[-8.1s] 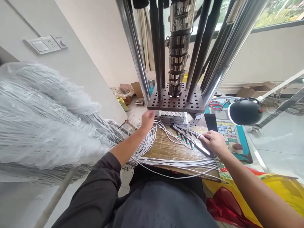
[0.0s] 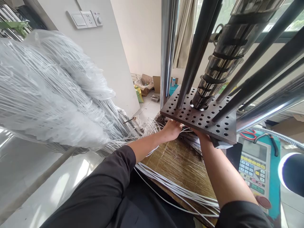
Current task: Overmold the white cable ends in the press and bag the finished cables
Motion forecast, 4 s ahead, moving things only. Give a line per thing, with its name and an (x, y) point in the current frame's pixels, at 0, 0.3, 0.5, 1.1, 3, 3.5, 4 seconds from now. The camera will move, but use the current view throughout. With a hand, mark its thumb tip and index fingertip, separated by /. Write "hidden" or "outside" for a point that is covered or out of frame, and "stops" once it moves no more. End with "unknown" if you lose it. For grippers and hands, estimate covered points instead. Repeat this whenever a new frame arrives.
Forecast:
bunch of white cables: (185, 130) (179, 129) (178, 129) (181, 129) (171, 131) stops
left hand: (180, 129)/(183, 130) (175, 124)/(178, 123) unknown

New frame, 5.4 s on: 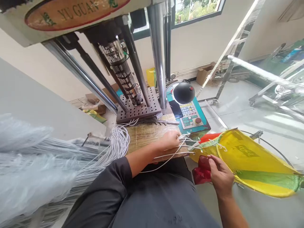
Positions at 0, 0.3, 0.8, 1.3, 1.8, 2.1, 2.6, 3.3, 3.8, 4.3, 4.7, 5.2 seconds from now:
dark metal fixture bar: (165, 123) (165, 123) (165, 123) (165, 123) (165, 123) (165, 123) (165, 123) (168, 122) (157, 124) (155, 126) stops
bunch of white cables: (181, 139) (181, 129) (178, 120) (182, 125) (181, 125) (189, 131) (187, 144) (153, 144) (149, 140) stops
left hand: (178, 141)/(179, 143) (183, 134)/(180, 134) (181, 126)/(177, 125) (184, 129)/(181, 131) (185, 130)/(184, 130) (193, 136)/(188, 139) (197, 138)/(195, 141) (159, 131)/(158, 136) (153, 131)/(153, 134) (156, 133)/(156, 135) (156, 132)/(155, 135) (151, 128)/(152, 131)
right hand: (210, 159)/(210, 155) (210, 151)/(210, 146) (182, 151)/(179, 145) (190, 131)/(192, 123) (214, 126)/(218, 117) (201, 117)/(196, 113) (196, 129)/(186, 129) (174, 127)/(170, 121) (165, 128)/(162, 128) (162, 135)/(157, 124) (160, 133)/(157, 125) (159, 133)/(157, 125)

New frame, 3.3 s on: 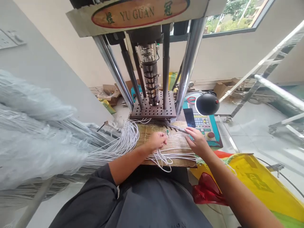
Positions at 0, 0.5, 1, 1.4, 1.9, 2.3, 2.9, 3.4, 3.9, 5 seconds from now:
dark metal fixture bar: (179, 129) (166, 128) (165, 128) stops
bunch of white cables: (162, 147) (157, 142) (158, 145) (158, 145) (157, 143) (157, 145) (157, 145) (157, 145) (156, 144) (154, 143)
left hand: (171, 136)/(168, 140) (164, 135)/(162, 137) (166, 136)/(165, 139) (166, 136)/(164, 138) (162, 131)/(162, 134) (163, 135)/(164, 138) (163, 136)/(163, 139) (162, 135)/(162, 139) (163, 134)/(162, 138) (161, 131)/(161, 134)
right hand: (186, 135)/(183, 128) (175, 134)/(172, 133) (172, 140)/(168, 129) (169, 138)/(168, 129) (169, 137)/(168, 129) (169, 138)/(167, 129) (169, 138)/(167, 129) (169, 138)/(167, 129) (166, 134)/(167, 131) (166, 133)/(167, 131)

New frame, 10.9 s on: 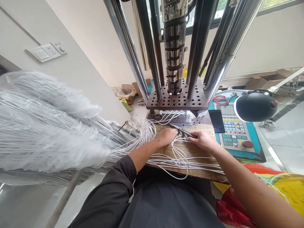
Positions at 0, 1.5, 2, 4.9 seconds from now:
dark metal fixture bar: (176, 112) (176, 112) (176, 112) (200, 128)
dark metal fixture bar: (183, 131) (185, 131) (186, 132) (194, 136)
left hand: (177, 132)/(176, 136) (178, 133)/(175, 134) (167, 118)/(164, 115) unknown
right hand: (187, 138)/(189, 139) (189, 138)/(190, 137) (197, 137)/(195, 134) (215, 135)/(215, 135)

